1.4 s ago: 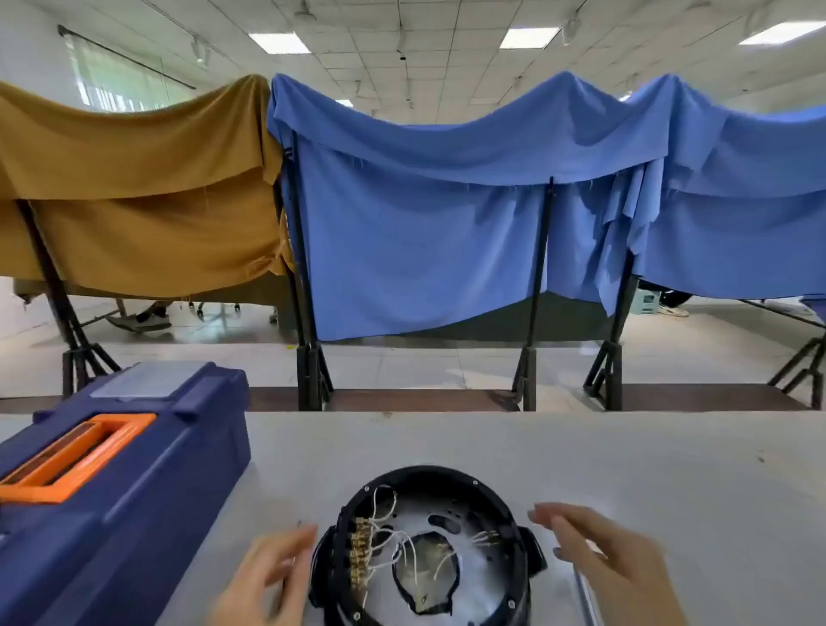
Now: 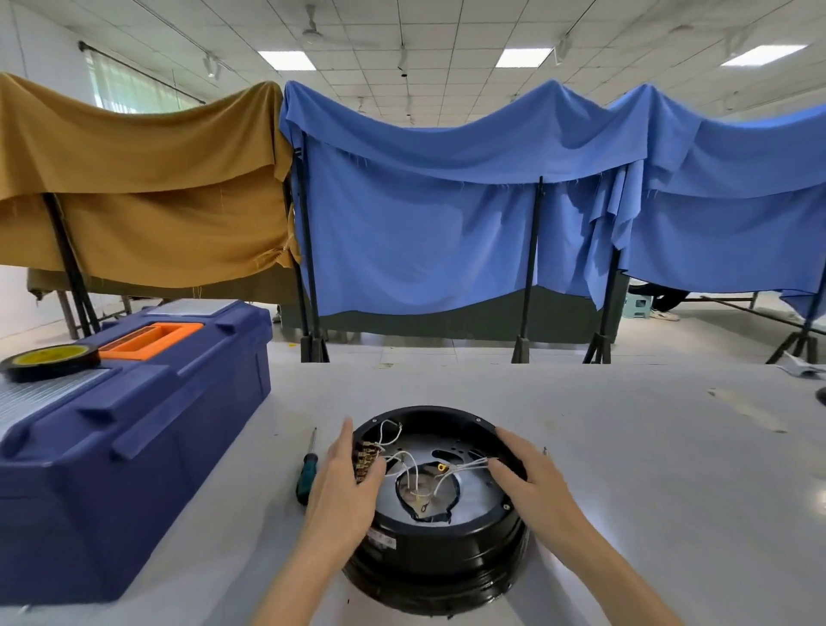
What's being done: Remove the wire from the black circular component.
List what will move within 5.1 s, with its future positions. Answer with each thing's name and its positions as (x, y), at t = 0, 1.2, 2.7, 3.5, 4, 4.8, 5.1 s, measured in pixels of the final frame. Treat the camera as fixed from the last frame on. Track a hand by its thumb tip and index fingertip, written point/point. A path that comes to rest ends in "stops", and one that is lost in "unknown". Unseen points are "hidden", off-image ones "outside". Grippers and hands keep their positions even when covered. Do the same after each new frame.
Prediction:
black circular component: (434, 506) (427, 598) (408, 622) (411, 604) (409, 608) (409, 623) outside
pair of white wires with brass terminals: (467, 465) (467, 465) (467, 465) (467, 465) (467, 465) (460, 552) hidden
left hand: (381, 452)/(354, 410) (363, 479)/(364, 456) (458, 531)/(474, 518) (458, 477)/(461, 477) (453, 494)/(455, 471) (472, 540)/(483, 547) (457, 541)/(473, 541)
right hand: (489, 461)/(486, 423) (522, 503)/(496, 489) (468, 507)/(442, 485) (428, 525)/(425, 517) (476, 492)/(457, 482) (475, 496)/(457, 482) (474, 503)/(461, 481)

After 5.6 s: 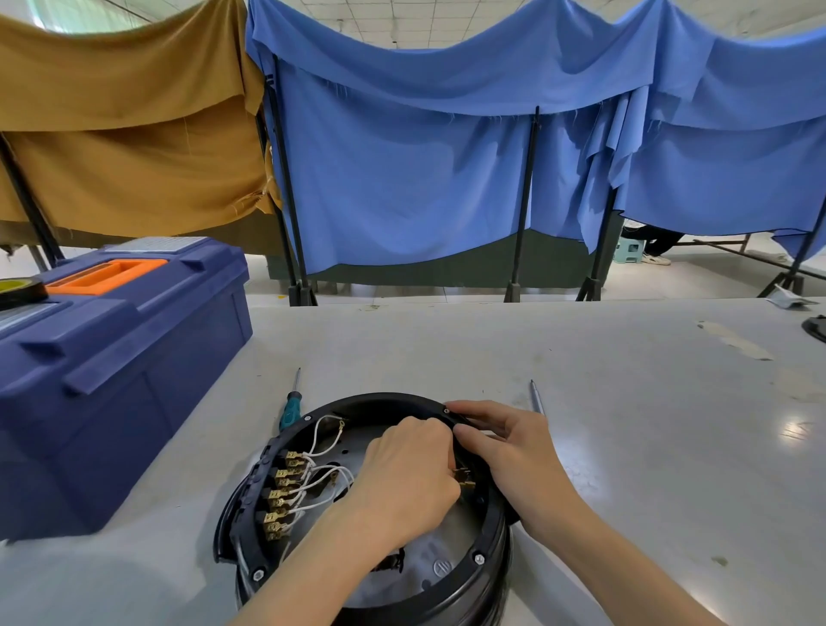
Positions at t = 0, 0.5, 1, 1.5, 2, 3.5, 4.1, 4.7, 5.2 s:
pair of white wires with brass terminals: hidden hidden hidden (454, 487) hidden (468, 397) stops
left hand: (440, 459)/(449, 461) (440, 461)/(451, 458) (435, 458)/(448, 456) (450, 455)/(455, 458) (449, 459)/(458, 455) (476, 468)/(463, 467) (453, 472)/(454, 475) (452, 471)/(454, 481) (451, 477)/(449, 489)
right hand: (458, 430)/(443, 407) (458, 430)/(443, 407) (456, 432)/(442, 408) (454, 433)/(441, 410) (451, 433)/(441, 409) (453, 407)/(443, 421) stops

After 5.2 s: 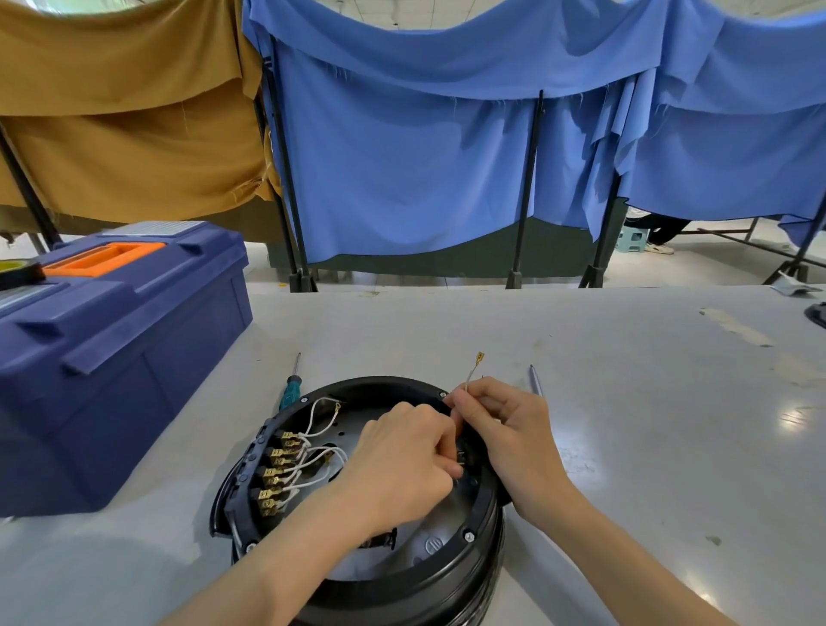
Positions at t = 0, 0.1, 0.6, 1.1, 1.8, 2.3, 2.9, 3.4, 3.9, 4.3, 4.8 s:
black circular component: (374, 516) (372, 518) (370, 522) (376, 512) (396, 464) (398, 461) (401, 459) (412, 474) (446, 493) (443, 505) (445, 506)
pair of white wires with brass terminals: (467, 382) (465, 381) (466, 384) (461, 381) (444, 373) (451, 341) (401, 350) stops
left hand: (449, 457)/(447, 468) (447, 456)/(447, 466) (443, 456)/(442, 469) (432, 401)/(429, 414) (460, 324)/(454, 329) (377, 374)/(380, 368) (382, 372)/(383, 366) (393, 376)/(390, 364) (362, 387)/(383, 377) (357, 384)/(388, 387) (353, 403)/(370, 390)
right hand: (453, 392)/(445, 408) (453, 392)/(445, 408) (454, 394)/(446, 410) (450, 389)/(441, 408) (440, 375)/(421, 388) (452, 343)/(455, 353) (401, 352)/(400, 340) (417, 384)/(407, 375) (466, 388)/(450, 374) (364, 428)/(363, 429) (357, 435)/(359, 432)

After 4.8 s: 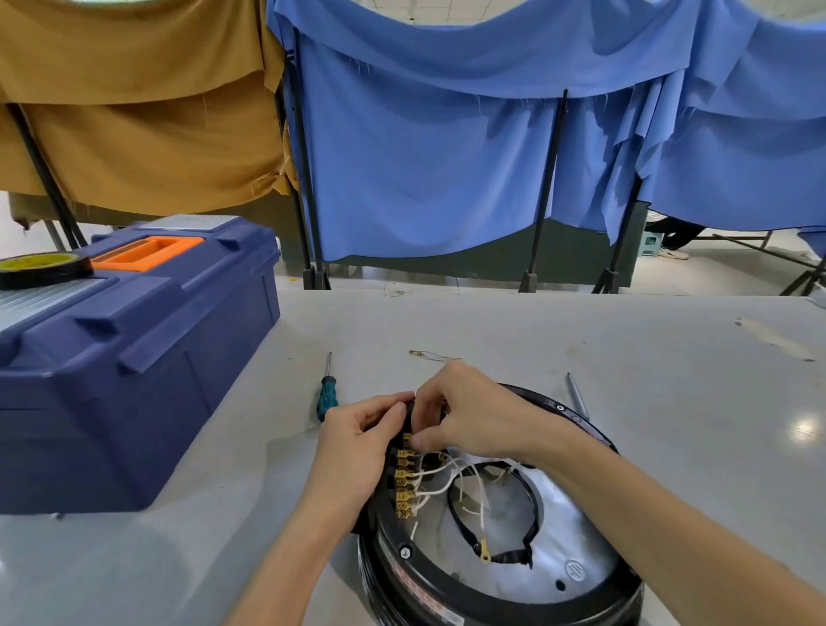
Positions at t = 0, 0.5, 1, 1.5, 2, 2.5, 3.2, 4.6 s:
right hand: (409, 443)/(411, 441) (415, 440)/(417, 443) (419, 427)/(424, 414) (427, 425)/(436, 429) (426, 427)/(439, 428) (422, 430)/(434, 430) (441, 433)/(450, 447) (408, 451)/(409, 444)

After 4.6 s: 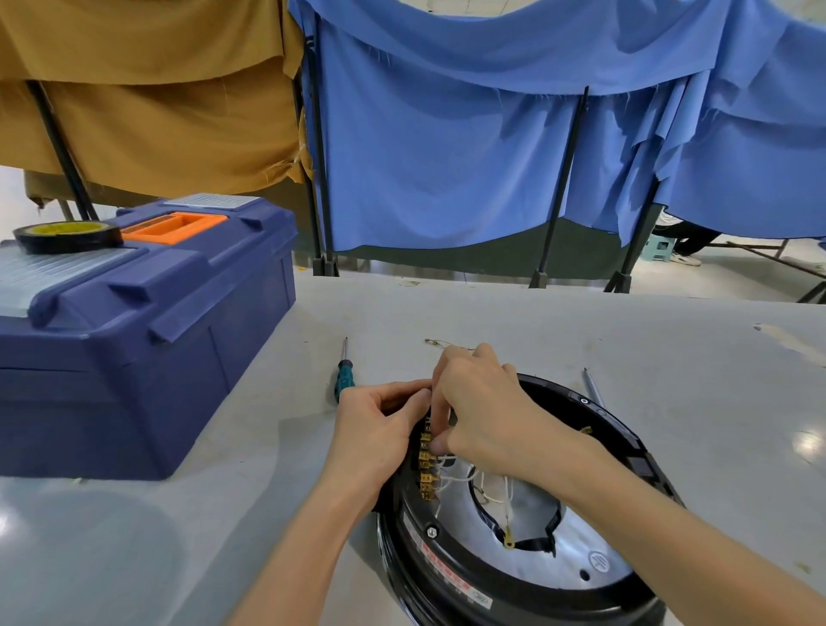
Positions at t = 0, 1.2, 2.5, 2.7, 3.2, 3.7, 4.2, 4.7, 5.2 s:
short white wire with brass terminal: hidden hidden (473, 323) (452, 332) (407, 344) stops
right hand: (430, 434)/(431, 428) (450, 426)/(452, 444) (479, 331)/(480, 317) (456, 336)/(457, 326) (475, 328)/(446, 330) (445, 348)/(439, 349) (439, 441)/(443, 437) (437, 460)/(443, 458) (454, 447)/(453, 456)

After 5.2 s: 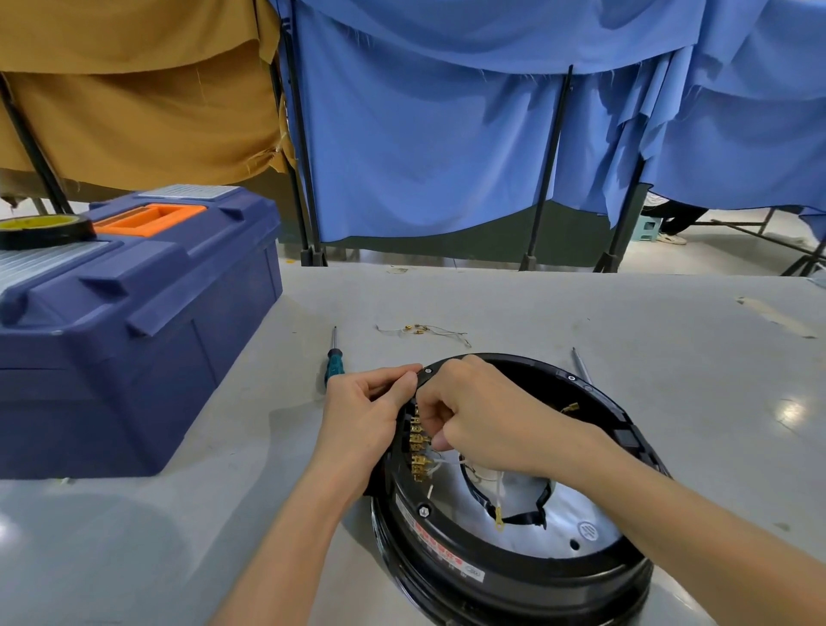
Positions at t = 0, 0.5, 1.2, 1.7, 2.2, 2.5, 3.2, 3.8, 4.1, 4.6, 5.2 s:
black circular component: (514, 490) (516, 487) (519, 467) (509, 458) (520, 469) (516, 485) (516, 492) (516, 492) (515, 478) (514, 463) (509, 460)
white wire with ring terminal: (498, 484) (514, 429) (498, 289) (436, 340) stops
white wire with brass connector: (460, 459) (460, 459) (460, 459) (460, 459) (460, 459) (460, 459) (450, 453) (441, 448) (483, 342) (451, 323) (427, 329)
left hand: (413, 377)/(422, 367) (414, 376)/(423, 368) (414, 376)/(423, 366) (413, 374)/(424, 362) (416, 373)/(424, 366) (420, 374)/(423, 373) (420, 394)/(421, 373) (421, 391)/(417, 372) stops
right hand: (445, 429)/(444, 438) (475, 400)/(481, 406) (481, 280)/(476, 281) (440, 311)/(421, 310) (439, 301)/(433, 303) (419, 435)/(430, 431) (417, 468)/(436, 464) (431, 462)/(453, 462) (457, 341)/(460, 358) (439, 317)/(451, 323) (439, 308)/(432, 311)

